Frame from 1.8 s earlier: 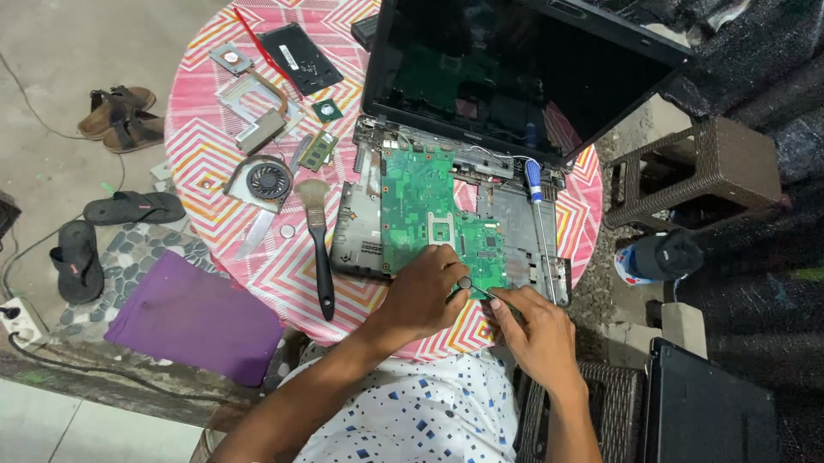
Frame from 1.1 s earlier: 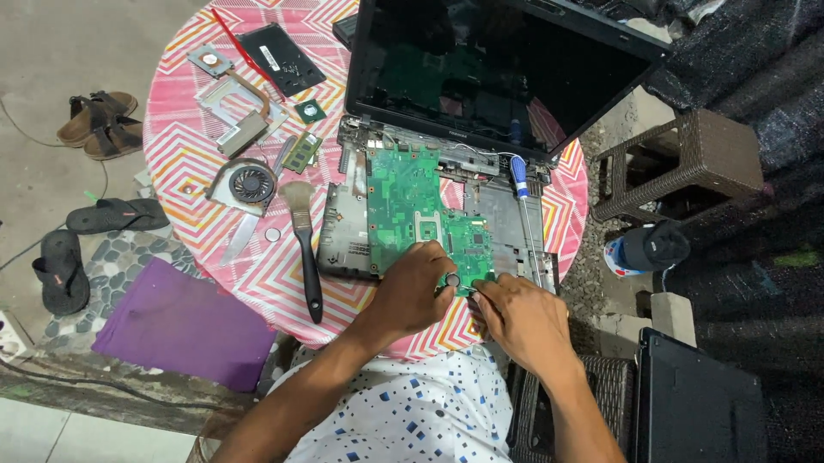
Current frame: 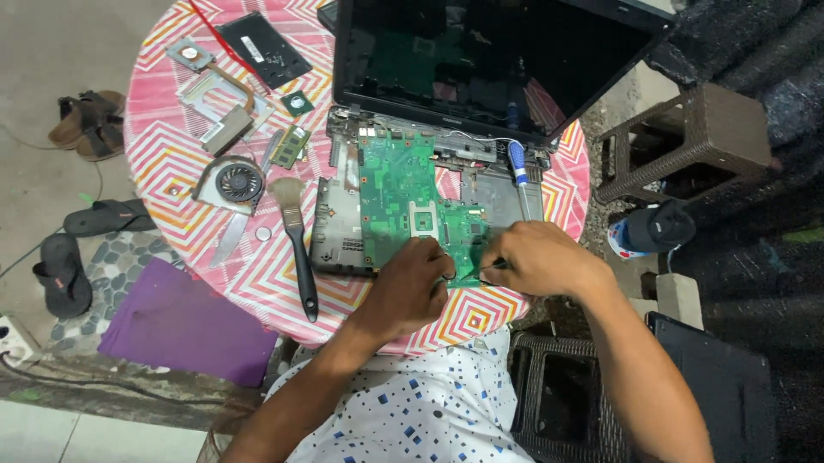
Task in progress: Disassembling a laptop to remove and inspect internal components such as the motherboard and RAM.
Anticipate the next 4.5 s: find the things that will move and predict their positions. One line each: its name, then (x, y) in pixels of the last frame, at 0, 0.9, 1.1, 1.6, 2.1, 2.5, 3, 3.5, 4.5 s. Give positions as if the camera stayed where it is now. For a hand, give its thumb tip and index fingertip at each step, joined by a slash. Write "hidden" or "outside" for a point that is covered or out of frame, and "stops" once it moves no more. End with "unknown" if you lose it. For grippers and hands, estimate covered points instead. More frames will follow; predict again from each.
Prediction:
green tweezers: (497, 265) (482, 292) (480, 293) (477, 299) (475, 278) (488, 281) (506, 284) (504, 315) (489, 310)
left hand: (440, 287)/(445, 279) (440, 274)/(449, 279) (439, 273)/(447, 280) (441, 271)/(447, 282) (445, 273)/(443, 285) (437, 285)/(441, 285) (439, 285)/(437, 287) (436, 280)/(444, 274) (261, 240)/(261, 222)
right hand: (479, 279)/(490, 275) (486, 297)/(491, 295) (484, 304)/(486, 303) (486, 312)/(482, 308) (495, 294)/(496, 297) (494, 287)/(492, 283) (489, 299)/(492, 296) (482, 313)/(475, 307) (481, 301)/(472, 281)

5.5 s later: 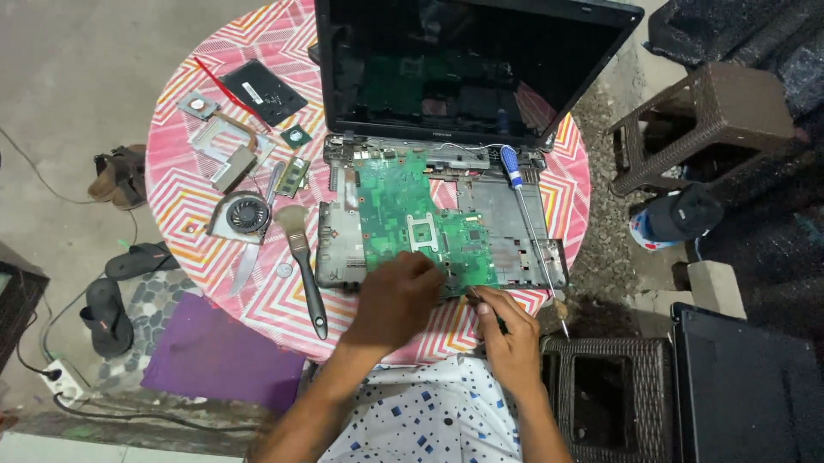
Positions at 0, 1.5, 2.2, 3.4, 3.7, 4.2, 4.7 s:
green tweezers: (493, 315) (479, 309) (483, 302) (480, 296) (476, 290) (469, 261) (493, 271)
right hand: (483, 306)/(472, 289) (468, 305)/(459, 282) (472, 297)/(457, 286) (480, 295)/(470, 288) (484, 296)/(480, 299) (476, 278)/(475, 261) (484, 280)/(484, 272)

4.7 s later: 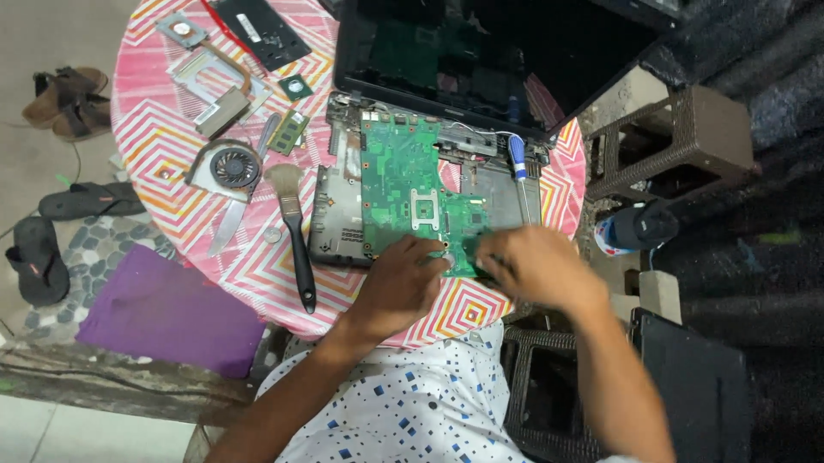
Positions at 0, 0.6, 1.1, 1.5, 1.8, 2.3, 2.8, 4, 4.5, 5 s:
green tweezers: (492, 262) (486, 277) (479, 275) (465, 267) (466, 266) (468, 254) (474, 271) (472, 282) stops
right hand: (483, 270)/(482, 263) (481, 280)/(487, 284) (484, 287)/(484, 283) (479, 269)/(477, 275) (492, 274)/(488, 283) (492, 269)/(491, 260) (487, 289)/(480, 278) (473, 285)/(476, 293) (479, 286)/(481, 286) (480, 289)/(478, 291)

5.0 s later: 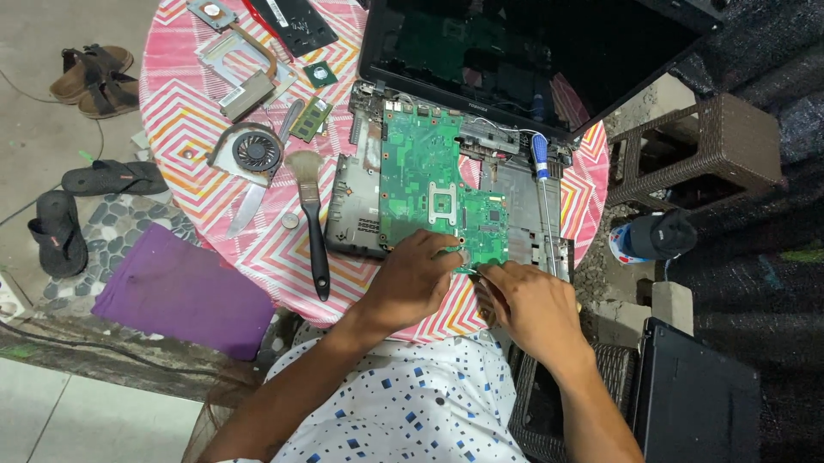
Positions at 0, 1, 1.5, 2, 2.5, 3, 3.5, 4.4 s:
green tweezers: (484, 280) (483, 273) (478, 265) (483, 242) (510, 264) (497, 263) (477, 248) (507, 260)
right hand: (494, 288)/(491, 291) (502, 287)/(493, 279) (506, 271)/(500, 279) (481, 259)/(491, 257) (505, 275)/(507, 267) (498, 268)/(503, 272) (493, 258)/(491, 248) (487, 258)/(486, 258)

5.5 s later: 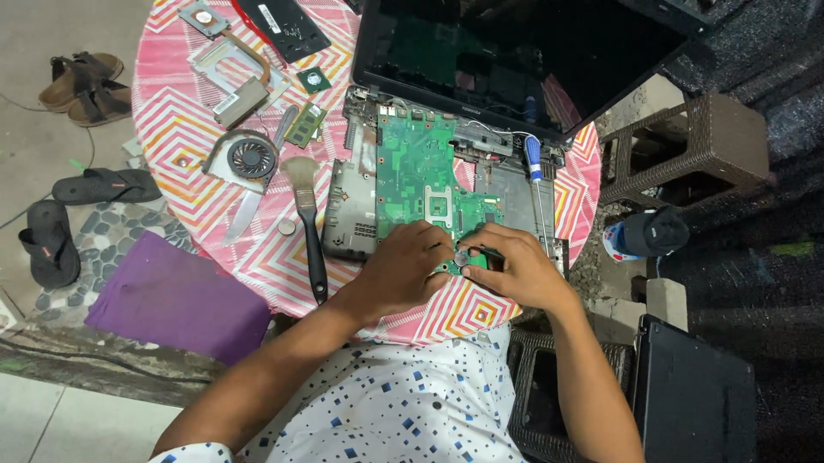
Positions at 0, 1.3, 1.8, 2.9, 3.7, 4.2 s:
green tweezers: (489, 256) (498, 301) (498, 302) (489, 262) (494, 271) (513, 304)
right hand: (466, 267)/(460, 249) (480, 306)/(472, 298) (484, 302)/(475, 293) (464, 261)/(462, 261) (482, 265)/(467, 257) (496, 289)/(498, 294)

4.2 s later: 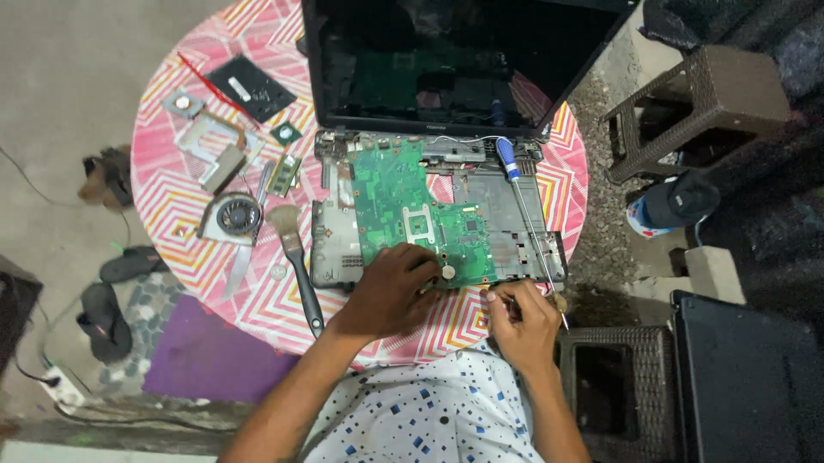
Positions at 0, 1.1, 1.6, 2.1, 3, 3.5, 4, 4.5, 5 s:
green laptop motherboard: (412, 216) (412, 216) (412, 216) (412, 216) (412, 216) (439, 181) (422, 239) (425, 247) (425, 247)
green tweezers: (510, 305) (511, 313) (512, 311) (548, 286) hidden hidden (508, 303) (492, 325) (475, 350)
left hand: (435, 296)/(433, 282) (433, 327)/(428, 315) (430, 336)/(427, 317) (430, 333)/(425, 321) (422, 303)/(398, 266) (368, 303)/(356, 270) (380, 313)/(375, 301) (425, 317)/(417, 306) (443, 364)/(434, 345)
right hand: (490, 293)/(493, 297) (498, 292)/(501, 300) (499, 290)/(502, 302) (534, 272)/(529, 273) (453, 222)/(483, 212) (529, 230)/(533, 207) (423, 327)/(429, 315) (511, 370)/(490, 377) (532, 336)/(487, 345)

